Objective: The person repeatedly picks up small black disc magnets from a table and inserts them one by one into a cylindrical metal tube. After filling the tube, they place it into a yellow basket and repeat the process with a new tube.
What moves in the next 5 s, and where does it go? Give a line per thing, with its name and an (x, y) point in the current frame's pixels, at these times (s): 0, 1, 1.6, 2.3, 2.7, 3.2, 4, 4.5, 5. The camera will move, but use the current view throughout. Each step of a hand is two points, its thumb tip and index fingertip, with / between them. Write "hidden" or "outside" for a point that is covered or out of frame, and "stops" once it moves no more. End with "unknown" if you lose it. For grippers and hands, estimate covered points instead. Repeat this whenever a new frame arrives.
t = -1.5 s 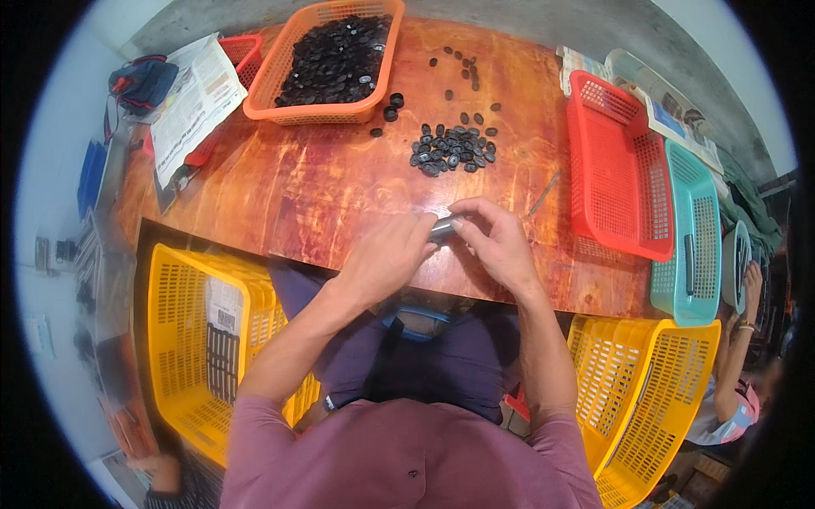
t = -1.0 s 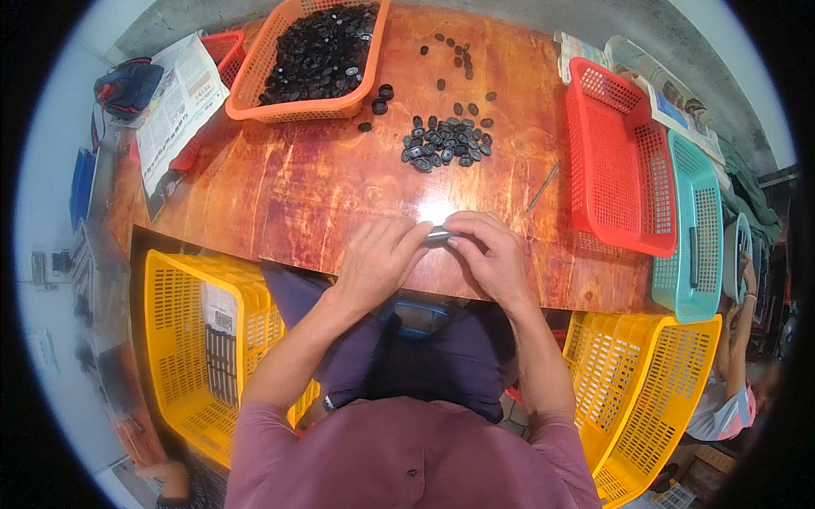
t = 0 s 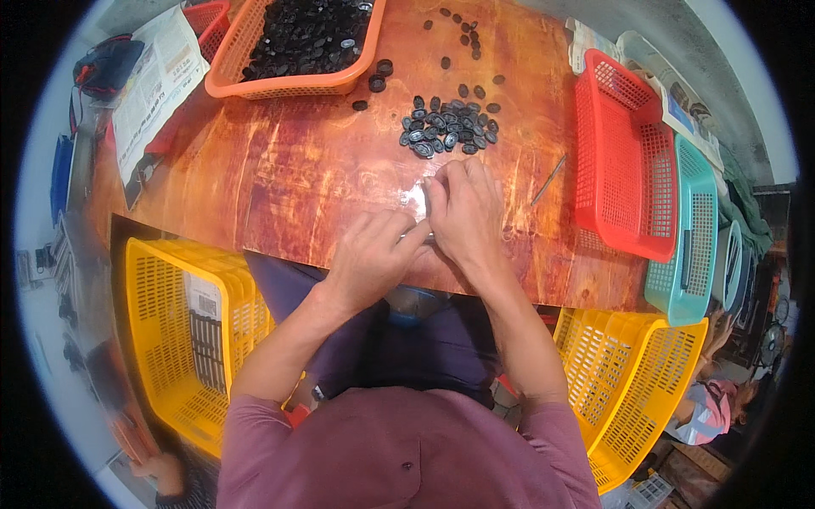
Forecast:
silver metal tube with black ends: (418, 237) hidden (127, 313) (208, 293) (196, 289) (199, 287) (198, 291) (192, 290) (186, 291)
left hand: (420, 250)/(425, 223) (421, 256)/(426, 227) (181, 277)/(192, 263) (214, 288)/(219, 288) (204, 291)/(213, 292) (209, 285)/(215, 286) (210, 284)/(218, 283) (212, 287)/(205, 286) (215, 295)/(200, 286)
right hand: (430, 183)/(443, 180) (436, 183)/(446, 181) (497, 146)/(492, 154) (502, 149)/(514, 164) (490, 153)/(511, 165) (496, 154)/(522, 170) (493, 157)/(522, 165) stops

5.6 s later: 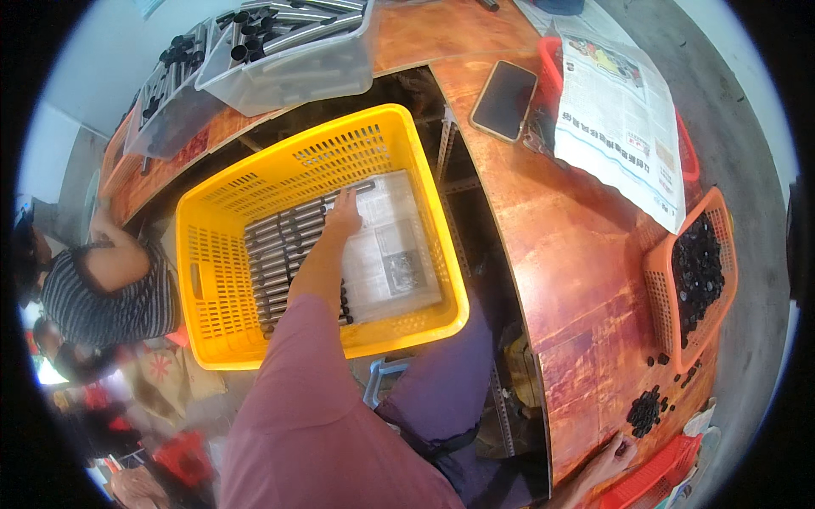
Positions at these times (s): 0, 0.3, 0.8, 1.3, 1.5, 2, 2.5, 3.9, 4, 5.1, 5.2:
silver metal tube with black ends: hidden hidden outside outside outside outside (677, 493) (615, 419) stops
left hand: (358, 219)/(352, 191) (360, 224)/(354, 199) (361, 159)/(361, 146) (612, 365)/(620, 359) (614, 399)/(617, 397) (609, 407)/(610, 404) (613, 415)/(620, 406) (623, 418)/(628, 408) stops
right hand: (624, 434)/(618, 442) (618, 436)/(614, 443) (605, 423)/(606, 422) (664, 500)/(668, 497) outside outside (655, 505)/(661, 489) (623, 425)/(630, 425) (620, 427)/(625, 426) (605, 443)/(615, 439) (605, 444)/(614, 440)

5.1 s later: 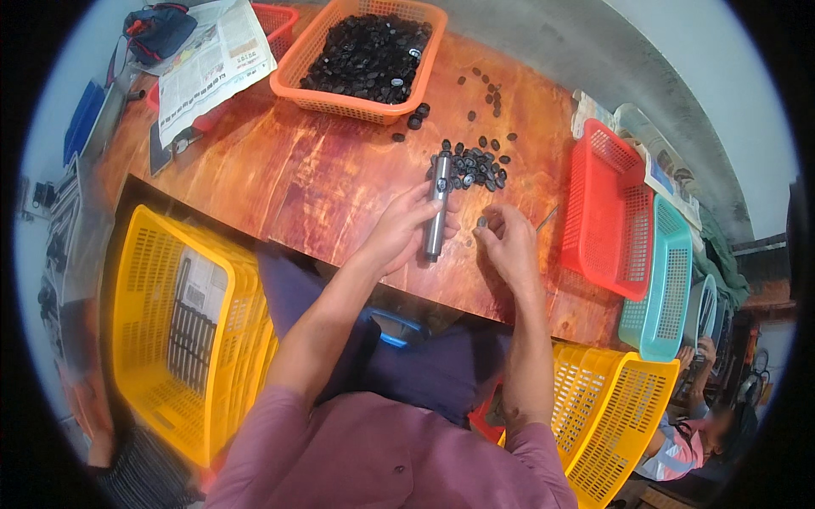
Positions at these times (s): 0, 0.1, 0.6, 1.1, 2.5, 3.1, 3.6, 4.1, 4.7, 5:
silver metal tube with black ends: (438, 207) (438, 207) (440, 210) (444, 216) (436, 205) (436, 212) (434, 219) (430, 222) (435, 232) (437, 235)
small black oval disc: (481, 221) (482, 222) (481, 222) (477, 219) (473, 219) (476, 218) (478, 218) (481, 218) (445, 214) (446, 216)
left hand: (439, 199)/(447, 186) (439, 200)/(447, 186) (446, 211)/(446, 188) (441, 229)/(459, 218) (437, 186)/(428, 212) (406, 148)/(432, 188) (422, 183)/(443, 180) (423, 189)/(442, 189) (434, 199)/(452, 193) (438, 201)/(455, 195)
right hand: (483, 229)/(490, 217) (484, 229)/(491, 218) (483, 228)/(490, 218) (480, 227)/(486, 217) (475, 227)/(482, 218) (476, 226)/(484, 216) (481, 226)/(486, 215) (482, 226)/(488, 216) (447, 228)/(453, 210) (448, 229)/(455, 211)

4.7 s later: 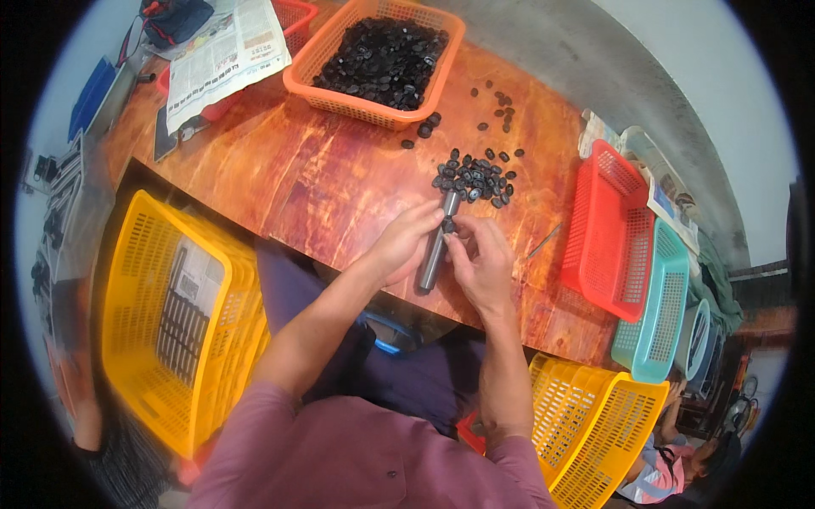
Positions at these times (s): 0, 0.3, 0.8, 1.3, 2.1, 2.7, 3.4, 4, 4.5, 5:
silver metal tube with black ends: (438, 242) (439, 245) (439, 235) (439, 237) (451, 253) (447, 254) (433, 243) (433, 244) (437, 253) (444, 254)
small black oval disc: (450, 225) (450, 227) (473, 240) (471, 239) (491, 239) (461, 240) hidden hidden hidden hidden
left hand: (439, 209)/(457, 204) (444, 211)/(460, 206) (434, 204)/(455, 200) (435, 203)/(455, 200) (445, 240)/(472, 222) (452, 227)/(468, 211) (440, 212)/(461, 217) (442, 210)/(459, 214) (450, 232)/(460, 227) (444, 265)/(465, 235)
right hand: (450, 239)/(458, 222) (452, 240)/(460, 223) (475, 247)/(484, 236) (473, 247)/(482, 236) (488, 251)/(498, 237) (465, 250)/(472, 235) (458, 262)/(469, 246) (450, 265)/(452, 254) (468, 259)/(465, 249) (481, 246)/(476, 234)

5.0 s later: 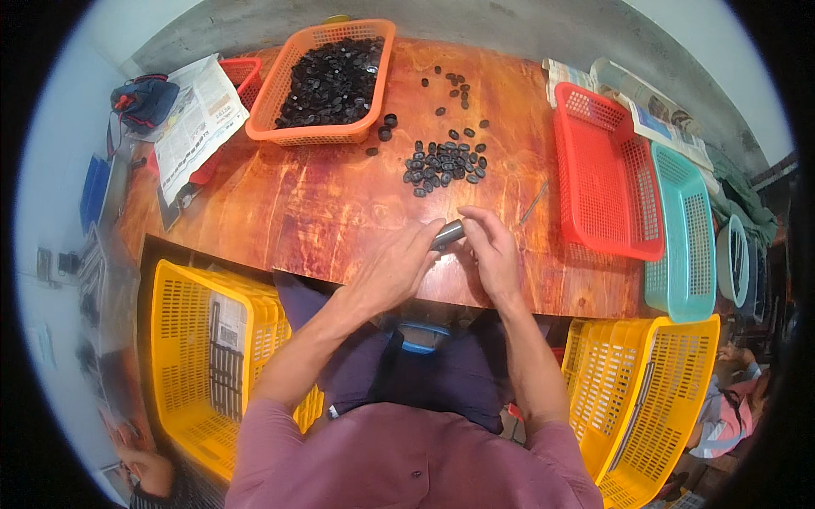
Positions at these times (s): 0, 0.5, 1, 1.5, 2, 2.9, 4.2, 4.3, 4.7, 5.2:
silver metal tube with black ends: (430, 244) (435, 250) (437, 256) (428, 258) (426, 261) (421, 269) (440, 339) (440, 345) (437, 355) (429, 312)
left hand: (432, 254)/(443, 220) (430, 261)/(440, 236) (433, 269)/(439, 246) (430, 271)/(436, 250) (427, 284)/(438, 256) (429, 280)/(433, 249) (485, 342)/(452, 349) (486, 354)/(452, 355) (471, 385)/(435, 371) (445, 338)/(456, 328)
right hand: (465, 226)/(459, 217) (454, 246)/(451, 235) (457, 254)/(458, 244) (445, 210)/(453, 215) (446, 221)/(450, 221) (418, 299)/(422, 271) (408, 340)/(411, 326) (405, 356)/(408, 337) (404, 377)/(392, 335) (410, 349)/(411, 334)

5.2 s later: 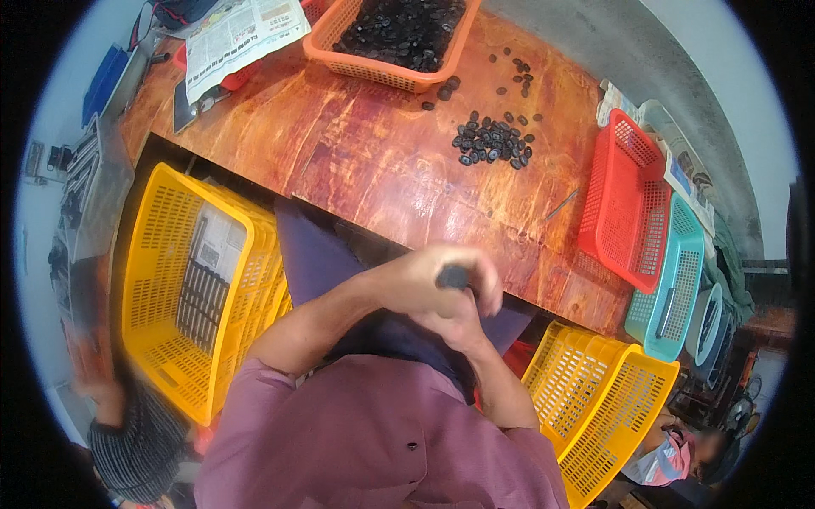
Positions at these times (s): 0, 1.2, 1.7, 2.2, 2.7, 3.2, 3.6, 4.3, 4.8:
silver metal tube with black ends: (453, 277) (453, 259) (277, 233) (212, 244) (217, 248) (217, 245) (217, 246) hidden hidden
left hand: (481, 308)/(485, 300) (456, 264)/(452, 255) (285, 248)/(281, 221) (207, 240)/(211, 242) (210, 250)/(215, 251) (209, 249)/(218, 247) (214, 242)/(226, 243) (160, 224)/(170, 224) (275, 112)/(275, 126)
right hand: (417, 309)/(420, 294) (425, 283)/(433, 266) (376, 289)/(373, 244) (416, 219)/(413, 212) (424, 221)/(430, 217) (424, 221)/(429, 217) (423, 226)/(427, 223) (385, 246)/(386, 230) (678, 189)/(683, 186)

